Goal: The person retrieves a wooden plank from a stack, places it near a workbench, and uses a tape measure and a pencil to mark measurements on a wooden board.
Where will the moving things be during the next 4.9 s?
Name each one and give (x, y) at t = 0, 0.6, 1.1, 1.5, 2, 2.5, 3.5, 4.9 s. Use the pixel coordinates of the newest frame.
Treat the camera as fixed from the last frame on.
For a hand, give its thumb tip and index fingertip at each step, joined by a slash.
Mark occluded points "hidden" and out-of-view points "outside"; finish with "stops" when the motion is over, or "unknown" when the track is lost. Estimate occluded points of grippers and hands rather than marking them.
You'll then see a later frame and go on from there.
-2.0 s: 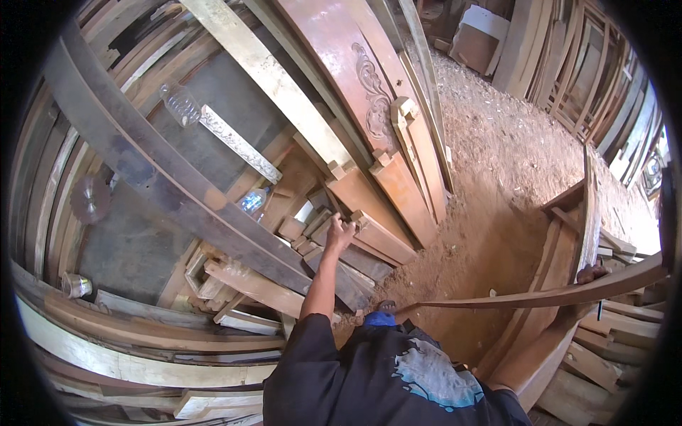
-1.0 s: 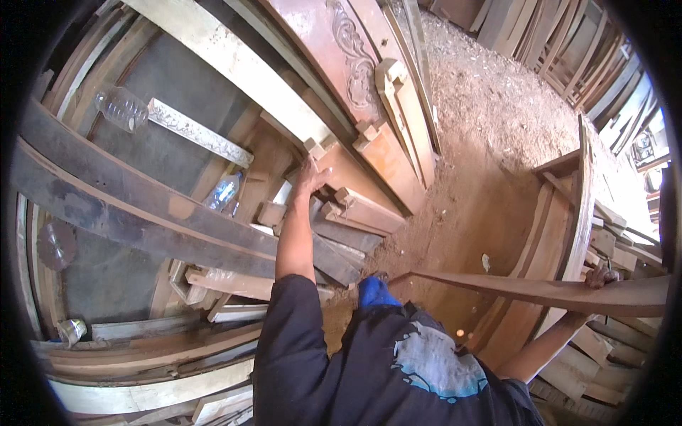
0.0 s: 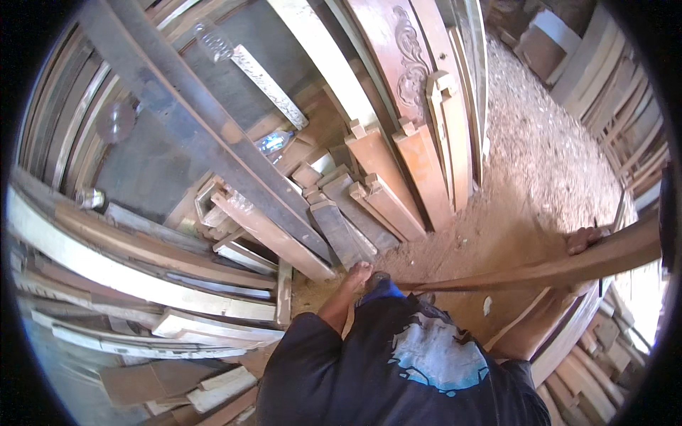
long brown wooden plank: (575, 268) (603, 188) (610, 172) (619, 130) (603, 112) (607, 125) (608, 106) (601, 101)
dark pencil: (600, 283) (615, 207) (625, 163) (619, 94) (605, 89) (613, 102) (615, 120) (605, 111)
white-painted notched beam: (476, 64) (476, 64) (476, 64) (476, 64) (476, 64) (476, 64) (476, 64) outside
left hand: (375, 267)/(371, 271) (369, 274)/(366, 277) (316, 90)/(295, 98) (326, 49)/(285, 63) (306, 66)/(270, 73) (301, 68)/(265, 74) (384, 54)/(356, 49) (455, 5)/(427, 5)
right hand: (600, 252)/(589, 243) (610, 183)/(601, 166) (624, 162)/(613, 144) (632, 114)/(617, 109) (620, 106)/(608, 98) (623, 117)/(615, 111) (612, 100)/(603, 94) (602, 100)/(595, 97)

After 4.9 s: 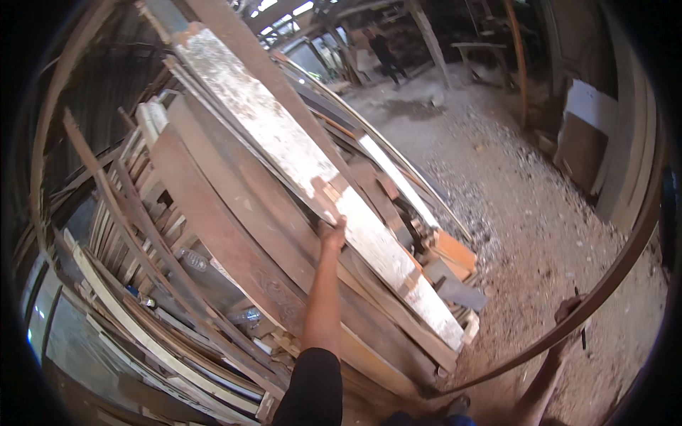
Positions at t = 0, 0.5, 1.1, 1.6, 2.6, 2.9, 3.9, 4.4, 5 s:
long brown wooden plank: (584, 311) (590, 310) (560, 294) (567, 284) (531, 340) (513, 363) (485, 367) (503, 358) (495, 339)
dark pencil: (583, 332) (599, 319) (581, 298) (587, 293) hidden hidden hidden hidden hidden
white-painted notched beam: (325, 186) (341, 186) (356, 184) (334, 187) (345, 204) stops
left hand: (357, 212)/(336, 217) (366, 221)/(339, 225) (390, 224)/(363, 221) (358, 222)/(341, 227) (288, 285)/(277, 281) (288, 287)/(281, 280) (287, 300)/(276, 295) (300, 329)/(298, 328) (314, 324)/(300, 327)
right hand: (580, 314)/(577, 301) (597, 293)/(592, 282) (558, 270)/(560, 275) (561, 269)/(567, 266) (563, 307)/(546, 306) (553, 326)/(534, 327) (525, 326)/(499, 328) (539, 311)/(522, 313) (524, 282)/(508, 287)

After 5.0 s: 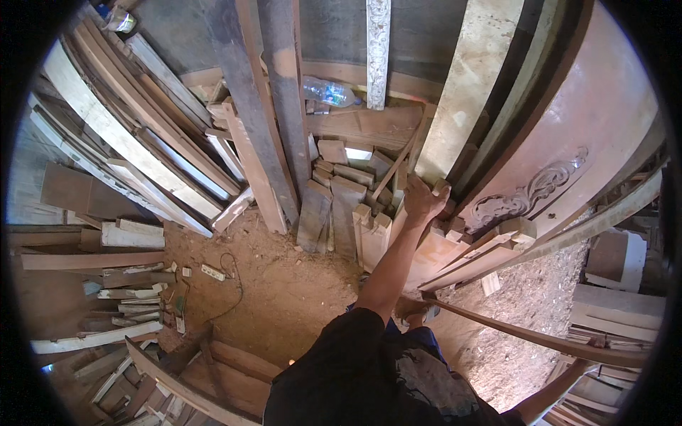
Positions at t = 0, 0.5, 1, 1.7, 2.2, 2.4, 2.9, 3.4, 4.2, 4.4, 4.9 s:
long brown wooden plank: (570, 348) (573, 340) (575, 328) (573, 336) (555, 359) (550, 372) (564, 365) (550, 368) (549, 374) (552, 372) (563, 353)
long dark grey beam: (245, 91) (245, 91) (245, 91) (245, 91) (221, 24) (231, 29) (322, 44) (289, 26) (220, 53) (224, 64) (224, 64)
left hand: (444, 189)/(411, 173) (444, 189)/(415, 175) (328, 320)/(319, 322) (327, 245)/(318, 239) (270, 68)/(249, 59) (275, 73)/(258, 62) (328, 130)/(310, 110) (313, 124)/(297, 110) (259, 100)/(240, 88) (261, 134)/(254, 102) (253, 121)/(257, 103)
right hand: (607, 348)/(604, 343) (608, 337)/(606, 334) (601, 320)/(608, 322) (599, 351)/(595, 333) (572, 365)/(589, 366) (580, 381)/(590, 374) (584, 367)/(595, 363) (582, 371)/(583, 373) (584, 372)/(571, 376) (586, 370)/(578, 373) (595, 351)/(595, 348)

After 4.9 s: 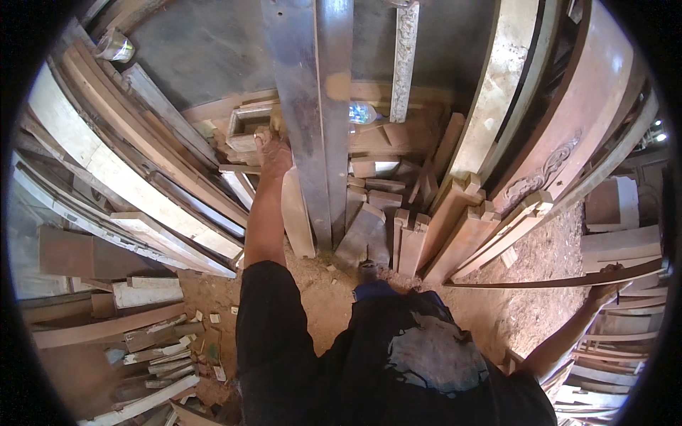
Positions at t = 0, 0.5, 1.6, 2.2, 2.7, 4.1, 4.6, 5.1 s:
long brown wooden plank: (597, 279) (596, 276) (596, 309) (581, 344) (595, 344) (581, 382) (609, 378) (622, 328)
short tenoned board with white stains: (294, 208) (270, 215) (281, 199) (281, 199) (281, 199) hidden hidden hidden
left hand: (285, 148)/(284, 130) (251, 178)/(249, 151) (386, 283)/(383, 278) (379, 251)/(371, 237) (469, 305)/(474, 288) (513, 278)/(513, 266) (568, 312)/(567, 309) (592, 334)/(589, 332)
right hand: (619, 268)/(618, 268) (616, 262)/(621, 265) (623, 300)/(615, 304) (608, 342)/(607, 339) (608, 349)/(614, 333) (581, 380)/(578, 383) (591, 374)/(588, 368) (584, 345)/(578, 344)

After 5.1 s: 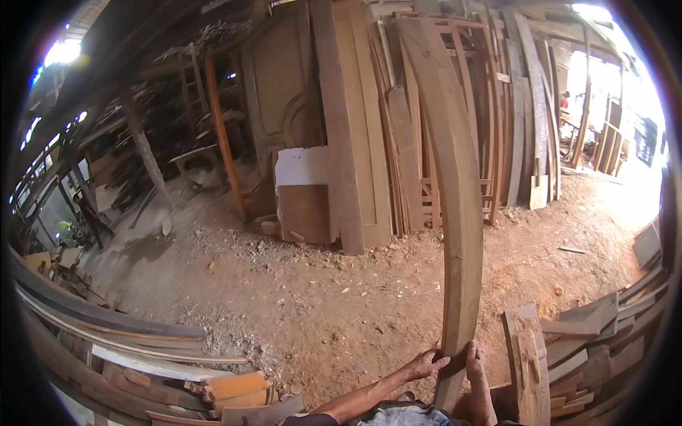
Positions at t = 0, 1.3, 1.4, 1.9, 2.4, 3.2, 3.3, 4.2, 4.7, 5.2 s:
long brown wooden plank: (461, 224) (464, 163) (470, 162) (485, 160) (491, 145) (492, 125) (494, 125) (482, 101) (523, 114) (558, 132)
dark pencil: hidden hidden hidden hidden hidden hidden hidden (524, 156) (545, 185) (573, 199)
left hand: (449, 360)/(447, 351) (459, 213)/(460, 218) (462, 208)/(463, 212) (417, 213)/(418, 219) (421, 168)/(418, 172) (498, 161)/(500, 165) (500, 160)/(501, 166) (505, 134)/(507, 141) (526, 131)/(526, 132) (555, 141)/(555, 142)
right hand: (473, 342)/(468, 353) (477, 265)/(478, 261) (481, 256)/(483, 257) (493, 229)/(488, 240) (494, 206)/(491, 217) (510, 189)/(508, 197) (513, 188)/(510, 196) (521, 150)/(523, 154) (544, 180)/(543, 184) (571, 194)/(570, 198)

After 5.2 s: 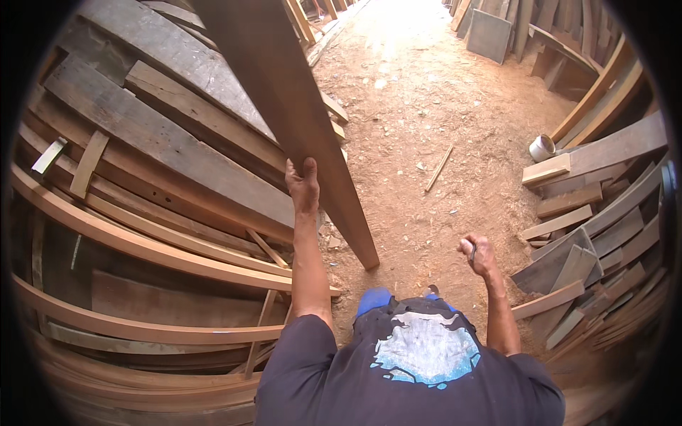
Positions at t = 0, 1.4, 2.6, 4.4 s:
long brown wooden plank: (293, 112) (498, 53) (542, 43) (608, 82)
dark pencil: (473, 251) (478, 96) hidden (615, 108)
left hand: (313, 160)/(307, 147) (443, 100)/(444, 115) (500, 51)/(499, 57) (590, 69)/(586, 74)
right hand: (461, 241)/(462, 244) (469, 86)/(472, 97) (517, 39)/(516, 48) (616, 106)/(613, 107)

